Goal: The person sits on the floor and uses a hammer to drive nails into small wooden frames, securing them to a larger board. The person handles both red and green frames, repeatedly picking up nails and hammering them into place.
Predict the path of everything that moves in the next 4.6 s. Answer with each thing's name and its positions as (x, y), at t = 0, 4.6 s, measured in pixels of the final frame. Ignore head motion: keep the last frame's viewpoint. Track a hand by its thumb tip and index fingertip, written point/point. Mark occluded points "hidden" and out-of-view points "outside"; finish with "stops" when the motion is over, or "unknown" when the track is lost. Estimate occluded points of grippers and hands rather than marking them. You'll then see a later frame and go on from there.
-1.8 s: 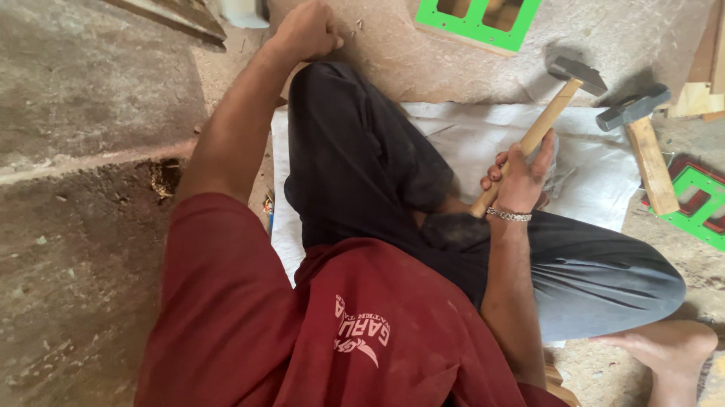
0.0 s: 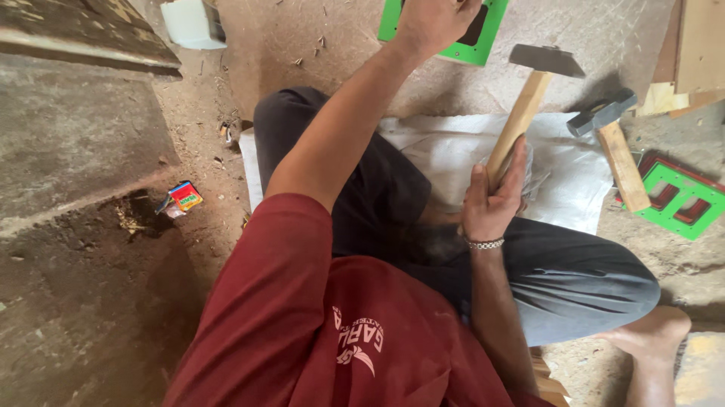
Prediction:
hammer with long light wooden handle: (519, 120) (499, 140)
left hand: outside/(464, 5) (290, 51)/(286, 51)
right hand: (481, 168)/(525, 144) (483, 162)/(497, 143)

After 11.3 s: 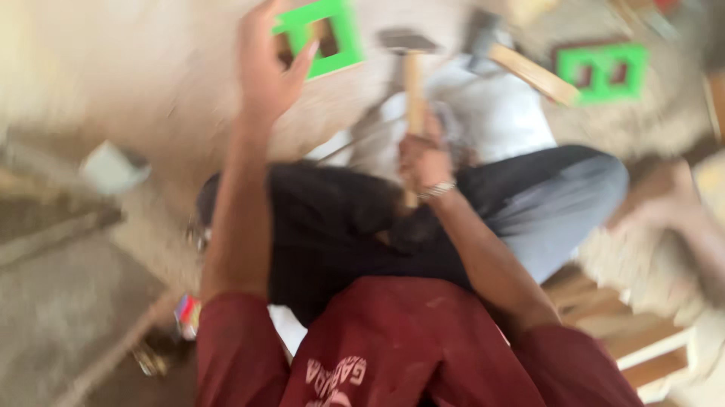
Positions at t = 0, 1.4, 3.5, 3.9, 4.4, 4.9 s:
hammer with long light wooden handle: (415, 102) (415, 82) (432, 110) (432, 110) (419, 116) (441, 77)
small open wooden frame: hidden hidden (615, 191) (368, 138) (320, 66) (320, 72)
left hand: (309, 48)/(280, 12) (684, 49)/(687, 13) (407, 147)/(392, 113) (348, 148)/(343, 132) (335, 75)/(316, 29) (320, 67)/(315, 42)
right hand: (408, 140)/(425, 108) (382, 148)/(387, 127) (586, 162)/(596, 177) (363, 183)/(364, 167) (397, 153)/(412, 140) (441, 132)/(474, 81)

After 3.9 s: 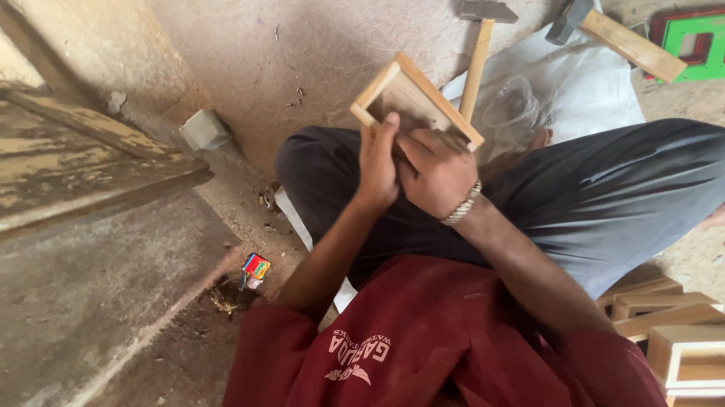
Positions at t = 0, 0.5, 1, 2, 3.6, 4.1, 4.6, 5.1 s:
hammer with long light wooden handle: (477, 70) (476, 85) (503, 42) (470, 139) (492, 108) stops
small open wooden frame: (416, 107) (376, 28) (376, 34) (388, 32) (440, 8) (435, 2) (419, 5) (395, 45)
green two-window faceplate: (705, 45) (705, 45) (705, 45) (705, 45) (705, 45) outside outside (514, 15)
left hand: (395, 117)/(392, 100) (390, 38)/outside (375, 29)/(372, 1) (363, 62)/(339, 37) (430, 48)/(416, 35) (438, 59)/(431, 35) (425, 56)/(429, 32) (363, 43)/(350, 34)
right hand: (405, 155)/(408, 138) (449, 124)/(469, 111) (496, 105)/(543, 46) (455, 167)/(474, 119) (666, 64)/(674, 54) outside outside (511, 37)/(534, 30)

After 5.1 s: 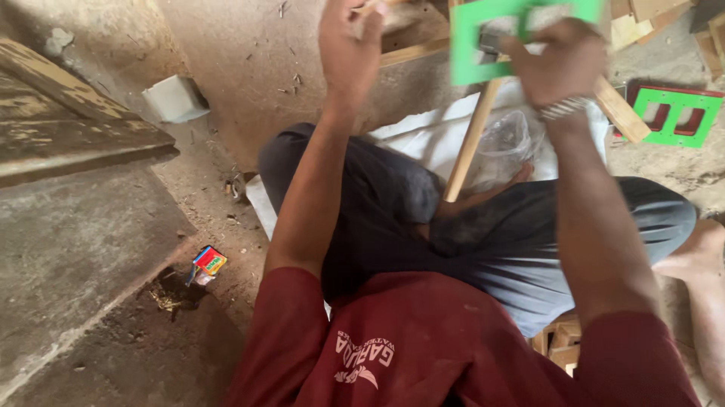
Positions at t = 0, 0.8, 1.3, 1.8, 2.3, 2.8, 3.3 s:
small open wooden frame: (410, 28) (401, 25) (405, 28) (415, 29) (399, 18) (391, 12) (402, 24)
green two-window faceplate: (523, 32) (414, 17) (412, 21) (420, 22) (402, 10) (393, 4) (401, 8)
left hand: (381, 16)/(370, 2) (358, 20)/outside (372, 80)/outside (363, 49)/(373, 10) (376, 43)/(349, 3) (373, 44)/(343, 4) (268, 24)/(260, 22)
right hand: (519, 49)/(541, 47) (419, 50)/outside (442, 61)/outside (459, 48)/(469, 29) (429, 45)/(447, 11) (413, 46)/(427, 8) (456, 120)/(492, 86)

